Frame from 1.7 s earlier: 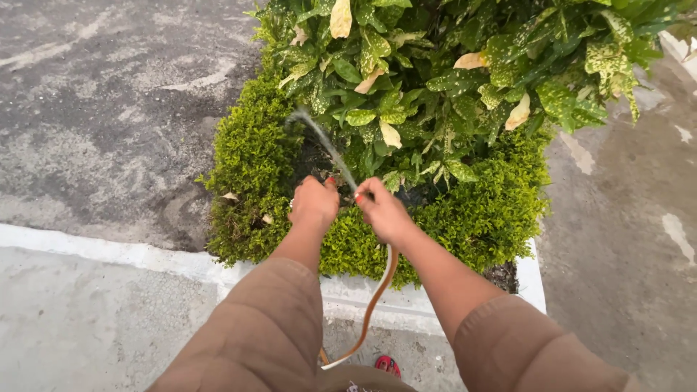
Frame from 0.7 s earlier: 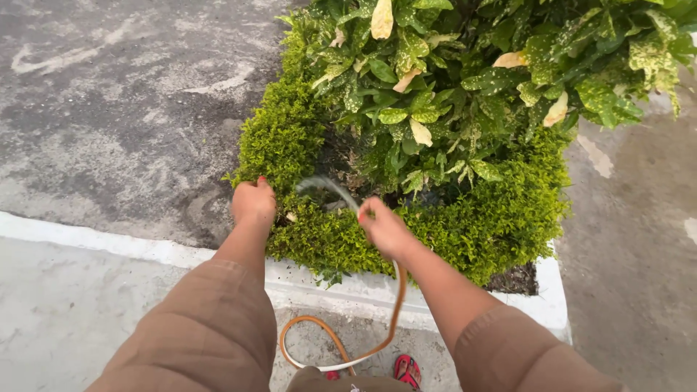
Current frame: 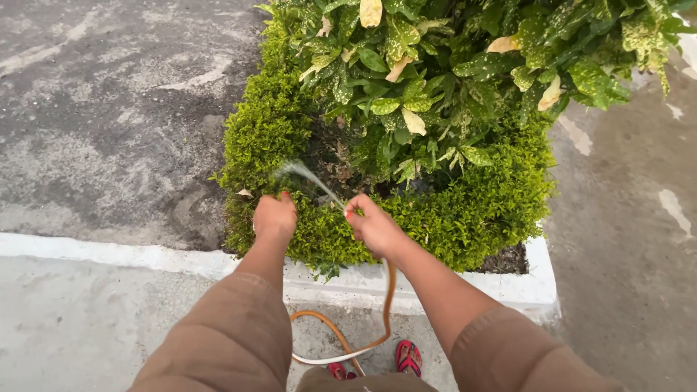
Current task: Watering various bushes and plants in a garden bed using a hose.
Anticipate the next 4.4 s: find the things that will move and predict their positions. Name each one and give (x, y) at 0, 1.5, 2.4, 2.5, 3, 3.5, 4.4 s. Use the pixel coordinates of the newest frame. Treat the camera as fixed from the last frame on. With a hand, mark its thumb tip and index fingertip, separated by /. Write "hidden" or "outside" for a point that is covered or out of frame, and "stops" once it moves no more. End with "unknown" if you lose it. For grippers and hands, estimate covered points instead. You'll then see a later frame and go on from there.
orange and white garden hose: (387, 314) (504, 326) (493, 317) (479, 330) (478, 346) (481, 335) (487, 326)
left hand: (285, 193)/(276, 205) (401, 210)/(384, 215) (393, 223)/(378, 230) (397, 222)/(381, 227) (397, 234)/(381, 234) (388, 236)/(373, 235) (402, 237)/(387, 239)
right hand: (347, 216)/(347, 221) (478, 249)/(474, 251) (445, 265)/(442, 268) (435, 270)/(432, 270) (445, 266)/(444, 266) (459, 258)/(458, 255) (439, 269)/(439, 269)

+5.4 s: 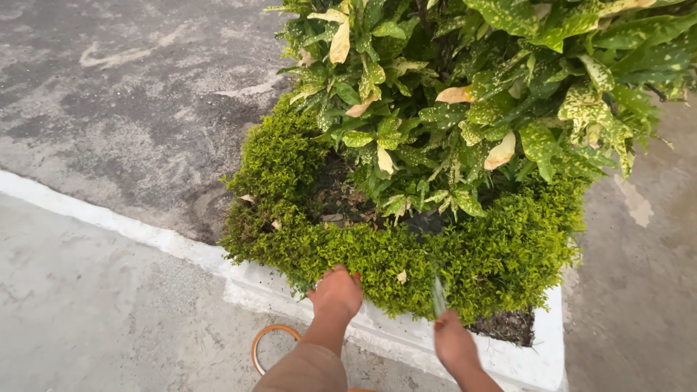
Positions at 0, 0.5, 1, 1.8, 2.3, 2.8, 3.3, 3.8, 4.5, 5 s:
orange and white garden hose: (359, 390) (433, 387) (421, 380) (415, 384) outside outside outside outside (501, 373) (494, 380)
left hand: (356, 277)/(343, 274) (358, 272)/(346, 269) (357, 276)/(345, 274) (363, 283)/(350, 281) (363, 289)/(349, 285) (340, 300)/(329, 294) (340, 299)/(330, 294) (374, 277)/(360, 273) (418, 286)/(401, 284) (425, 273)/(406, 272)
right hand: (440, 320)/(443, 320) (428, 312)/(431, 311) (406, 306)/(405, 307) (444, 318)/(442, 320) (414, 325)/(414, 329) (414, 325)/(414, 325) (447, 335)/(446, 334) (466, 305)/(465, 301) (499, 293)/(496, 293) (486, 308)/(481, 304)

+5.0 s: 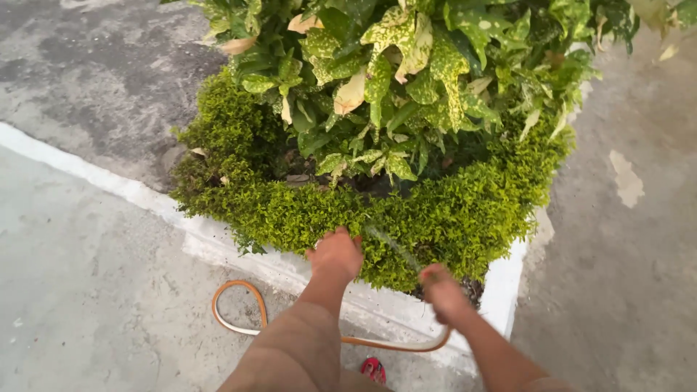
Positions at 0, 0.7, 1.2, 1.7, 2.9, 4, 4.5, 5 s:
orange and white garden hose: (419, 348) (424, 323) (399, 330) (418, 351) (441, 350) (483, 344) (472, 334) (486, 347)
left hand: (356, 239)/(342, 236) (356, 199)/(340, 199) (314, 201)/(318, 207) (290, 216)/(299, 231) (337, 215)/(336, 224) (398, 246)/(385, 251) (395, 244)/(380, 247) (397, 246)/(379, 248)
right hand: (425, 280)/(422, 276) (448, 254)/(446, 249) (406, 255)/(406, 257) (437, 272)/(435, 270) (483, 273)/(483, 269) (478, 284)/(473, 279) (475, 261)/(469, 257) (490, 277)/(482, 272)

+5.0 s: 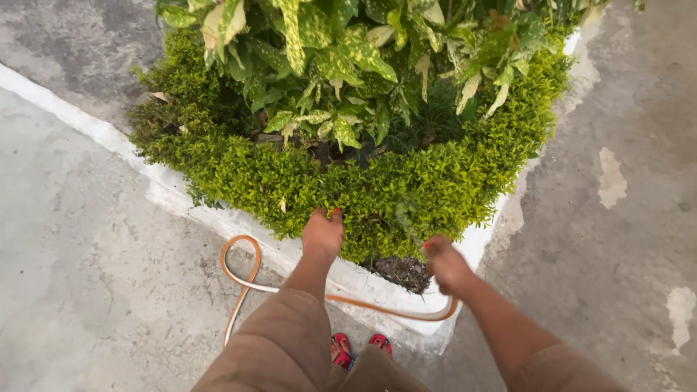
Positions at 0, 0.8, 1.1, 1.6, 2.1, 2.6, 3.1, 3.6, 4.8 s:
orange and white garden hose: (414, 316) (422, 324) (431, 314) (445, 286) (450, 283) (436, 295) (426, 293) (438, 286) (461, 258)
left hand: (339, 209)/(326, 211) (351, 204)/(337, 202) (354, 203)/(337, 203) (361, 217)/(342, 219) (364, 230)/(344, 231) (349, 232)/(330, 234) (328, 225)/(313, 228) (338, 217)/(322, 221) (385, 225)/(366, 235)
right hand: (429, 250)/(425, 245) (444, 259)/(439, 260) (451, 245)/(448, 242) (453, 220)/(447, 219) (447, 222)/(441, 223) (427, 235)/(424, 235) (418, 235)/(416, 238) (437, 222)/(433, 225) (457, 199)/(449, 198)

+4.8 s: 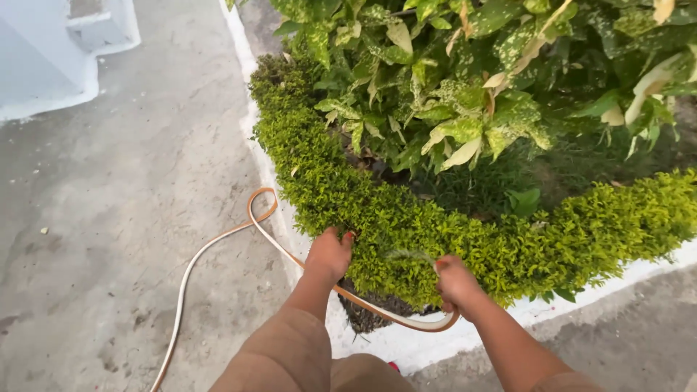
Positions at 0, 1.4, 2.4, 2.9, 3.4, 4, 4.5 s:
orange and white garden hose: (405, 322) (387, 312) (388, 285) (395, 310) (410, 326) (420, 335) (409, 368)
left hand: (348, 234)/(335, 234) (344, 229)/(333, 225) (352, 173)/(339, 172) (336, 196)/(325, 197) (350, 209)/(339, 210) (341, 234)/(327, 232) (336, 257)/(322, 252)
right hand: (441, 268)/(437, 263) (410, 261)/(404, 258) (418, 229)/(414, 229) (432, 270)/(427, 258) (441, 270)/(439, 269) (458, 277)/(455, 275) (443, 318)/(440, 314)

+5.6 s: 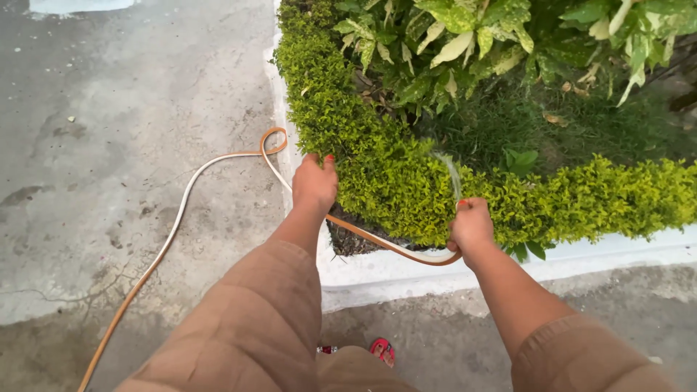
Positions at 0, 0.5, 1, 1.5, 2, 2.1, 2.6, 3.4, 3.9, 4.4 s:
orange and white garden hose: (405, 253) (396, 267) (393, 274) (400, 272) (401, 273) (400, 266) (405, 268) (381, 265) (388, 261) (385, 251)
left hand: (328, 156)/(314, 156) (330, 171)/(316, 171) (335, 174)/(321, 174) (338, 183)/(323, 182) (337, 183)/(322, 183) (336, 183)/(322, 183) (334, 184)/(320, 184) (332, 155)/(321, 153) (349, 162)/(337, 162) (347, 157)/(332, 156)
right hand: (462, 202)/(460, 204) (432, 224)/(431, 221) (423, 232)/(421, 234) (441, 226)/(440, 229) (439, 227)/(439, 228) (442, 219)/(443, 220) (432, 223)/(430, 222) (422, 220)/(421, 219) (425, 212)/(425, 211) (414, 205)/(414, 206)

